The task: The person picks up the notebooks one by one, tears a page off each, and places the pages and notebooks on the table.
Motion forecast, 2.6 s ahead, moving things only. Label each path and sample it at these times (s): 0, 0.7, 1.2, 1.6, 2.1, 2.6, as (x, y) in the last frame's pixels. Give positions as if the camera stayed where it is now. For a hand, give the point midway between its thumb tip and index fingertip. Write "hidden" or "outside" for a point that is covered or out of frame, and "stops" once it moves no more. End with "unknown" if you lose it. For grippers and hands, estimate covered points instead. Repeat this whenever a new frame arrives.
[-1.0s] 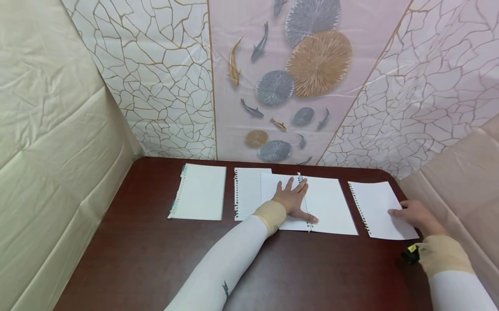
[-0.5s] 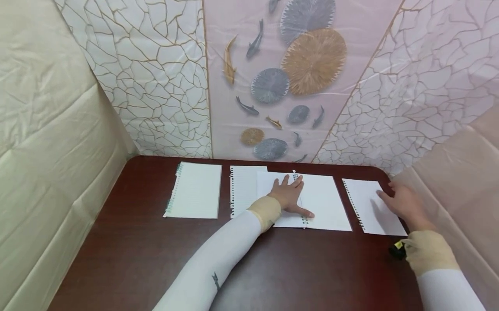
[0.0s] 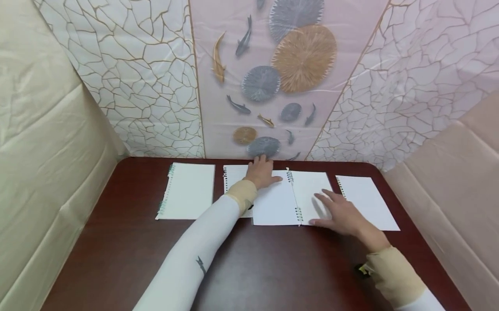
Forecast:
spiral notebook with translucent blue-gray cover: (293, 198) (295, 198) (294, 199) (296, 198) (313, 198) (317, 193)
left hand: (282, 171) (282, 173) (272, 168) (270, 158) (298, 160) (310, 196)
right hand: (317, 206) (311, 214) (311, 213) (311, 214) (319, 182) (333, 177)

